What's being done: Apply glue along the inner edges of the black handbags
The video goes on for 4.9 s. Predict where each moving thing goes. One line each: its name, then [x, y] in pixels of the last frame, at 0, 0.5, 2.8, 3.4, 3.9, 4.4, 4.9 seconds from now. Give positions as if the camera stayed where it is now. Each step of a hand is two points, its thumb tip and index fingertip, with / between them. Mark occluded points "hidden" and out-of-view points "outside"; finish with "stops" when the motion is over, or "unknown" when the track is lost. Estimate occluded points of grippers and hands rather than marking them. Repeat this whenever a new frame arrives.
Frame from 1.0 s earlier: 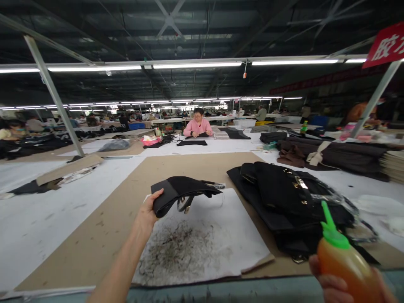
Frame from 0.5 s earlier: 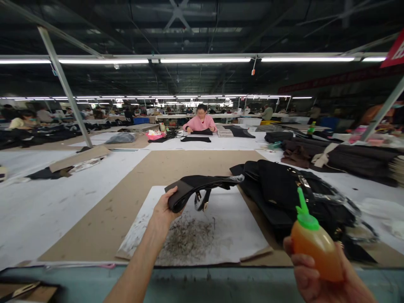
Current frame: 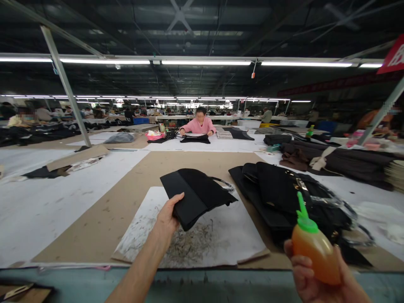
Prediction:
black handbag: [197, 194] [209, 216] [215, 225] [217, 222] [212, 239] [214, 232] [205, 215]
amber glue bottle with green nozzle: [314, 251] [257, 191] [237, 180] [249, 182] [231, 188] [241, 183] [243, 184]
left hand: [182, 195]/[183, 193] [200, 227]/[202, 223] [183, 186]/[197, 173] [203, 208]/[201, 200] [178, 210]/[181, 213] [197, 202]/[204, 202] [205, 198]/[206, 206]
right hand: [310, 251]/[294, 236] [264, 191]/[247, 185] [245, 171]/[239, 170] [258, 171]/[246, 172] [238, 178]/[228, 177] [249, 174]/[238, 173] [248, 174]/[238, 173]

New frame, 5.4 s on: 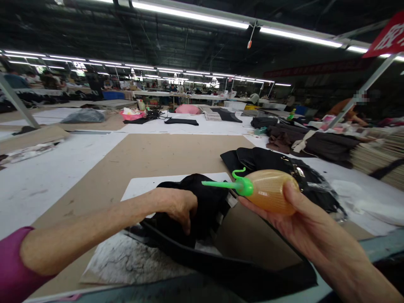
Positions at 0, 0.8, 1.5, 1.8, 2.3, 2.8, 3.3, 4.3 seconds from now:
black handbag: [224, 240] [227, 235] [229, 231] [212, 249] [175, 229] [175, 231] [177, 234] [179, 234]
amber glue bottle with green nozzle: [268, 190] [277, 195] [302, 209] [356, 245] [291, 212] [294, 203] [291, 202] [281, 225]
right hand: [283, 180]/[258, 174] [298, 185]/[264, 179] [334, 207]/[294, 190] outside/[334, 218] [306, 215]/[293, 193] [301, 213]/[303, 184] [295, 213]/[300, 187] [285, 236]/[285, 209]

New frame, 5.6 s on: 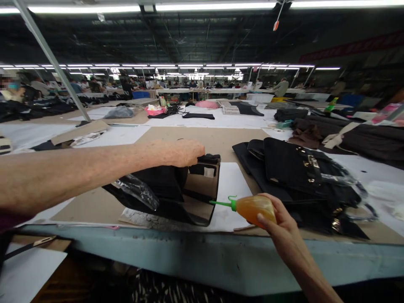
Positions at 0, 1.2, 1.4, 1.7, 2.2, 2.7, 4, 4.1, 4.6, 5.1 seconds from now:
black handbag: [172, 192] [171, 195] [170, 199] [159, 218] [152, 250] [152, 250] [152, 253] [150, 254] stops
amber glue bottle with green nozzle: [254, 210] [235, 193] [232, 198] [231, 202] [233, 209] [234, 216] [232, 242] [230, 246] [231, 269] [235, 275]
left hand: [194, 162]/[194, 165] [188, 169]/[190, 171] [187, 176]/[187, 177] [184, 191]/[183, 189] [171, 215]/[180, 206] [172, 213]/[181, 205] [174, 218]/[180, 208] stops
right hand: [258, 211]/[260, 197] [232, 199]/[236, 185] [229, 203]/[232, 190] [228, 205]/[232, 193] [233, 208]/[236, 199] [234, 214]/[235, 206] [233, 239]/[232, 226] [233, 243]/[231, 230] [233, 268]/[230, 246] [237, 269]/[235, 252]

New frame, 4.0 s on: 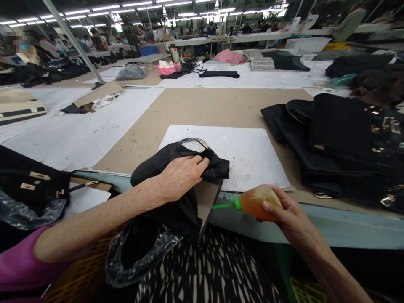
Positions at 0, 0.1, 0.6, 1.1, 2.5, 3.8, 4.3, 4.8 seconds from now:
black handbag: [180, 202] [178, 203] [179, 204] [178, 205] [177, 192] hidden [219, 161] [209, 154]
amber glue bottle with green nozzle: [259, 203] [257, 206] [258, 224] [262, 229] outside [386, 214] [361, 204] [358, 200]
left hand: [199, 176]/[205, 167] [199, 176]/[204, 168] [199, 175]/[203, 169] [200, 176]/[203, 169] [195, 162]/[203, 160] unknown
right hand: [262, 200]/[260, 189] [262, 204]/[258, 192] [263, 225]/[257, 205] [267, 226]/[261, 211] outside outside/[386, 211] [364, 210]/[353, 192] [377, 206]/[347, 184]

